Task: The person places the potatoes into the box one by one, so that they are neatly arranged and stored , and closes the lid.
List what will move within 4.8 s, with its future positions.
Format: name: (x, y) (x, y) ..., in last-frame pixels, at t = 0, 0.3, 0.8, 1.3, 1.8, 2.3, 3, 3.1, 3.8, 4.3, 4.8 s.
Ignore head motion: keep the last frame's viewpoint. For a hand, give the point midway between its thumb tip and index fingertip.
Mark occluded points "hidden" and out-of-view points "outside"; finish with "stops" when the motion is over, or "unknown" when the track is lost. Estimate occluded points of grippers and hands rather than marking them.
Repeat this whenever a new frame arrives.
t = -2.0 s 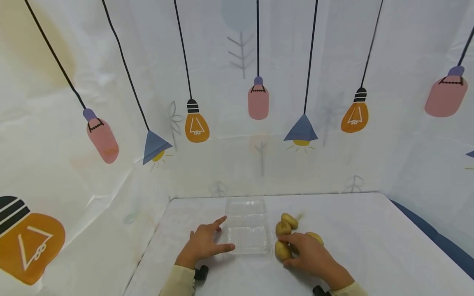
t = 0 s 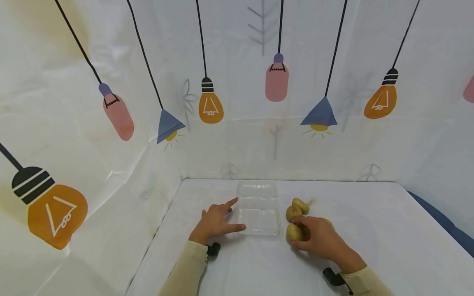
yellow potato: (294, 233) (297, 232) (297, 229) (293, 223) (289, 216) (283, 214) (270, 212) (269, 213) (253, 217) (249, 221) (244, 222)
right hand: (295, 237) (297, 237) (297, 235) (292, 229) (289, 222) (283, 220) (271, 218) (269, 219) (255, 224) (250, 226) (243, 228)

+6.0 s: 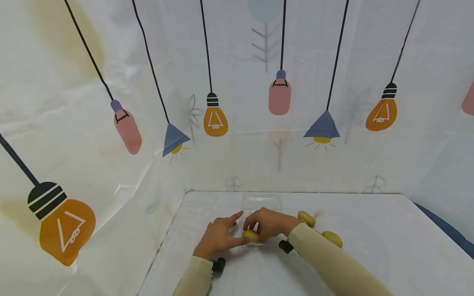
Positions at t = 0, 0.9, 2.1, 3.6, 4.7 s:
right hand: (252, 242) (251, 241) (270, 233) (318, 237) (319, 241)

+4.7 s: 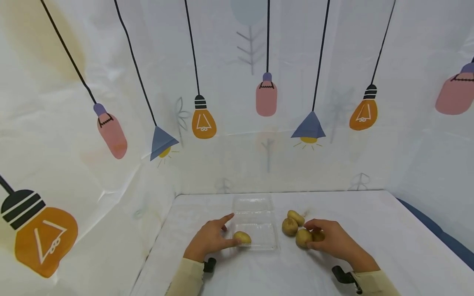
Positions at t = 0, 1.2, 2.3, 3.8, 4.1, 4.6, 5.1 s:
round yellow potato: (304, 238) (304, 238) (304, 239) (304, 234) (304, 232) (295, 226) (288, 220)
right hand: (308, 239) (306, 242) (305, 242) (304, 238) (305, 236) (296, 230) (288, 224)

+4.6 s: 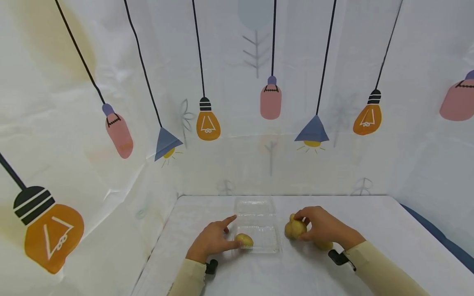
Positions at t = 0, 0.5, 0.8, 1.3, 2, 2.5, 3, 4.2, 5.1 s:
round yellow potato: (298, 229) (290, 223) (282, 219) (269, 219) (252, 223) (246, 225) (243, 226) stops
right hand: (298, 233) (291, 227) (283, 223) (268, 224) (253, 229) (247, 229) (243, 230) (243, 231) (246, 230)

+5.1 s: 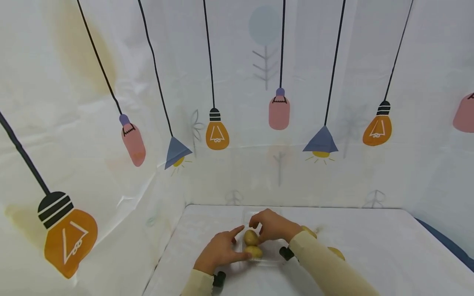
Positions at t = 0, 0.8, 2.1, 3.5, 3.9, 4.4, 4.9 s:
right hand: (255, 240) (283, 237) (331, 254) (336, 257) (335, 257) (335, 259) (337, 261)

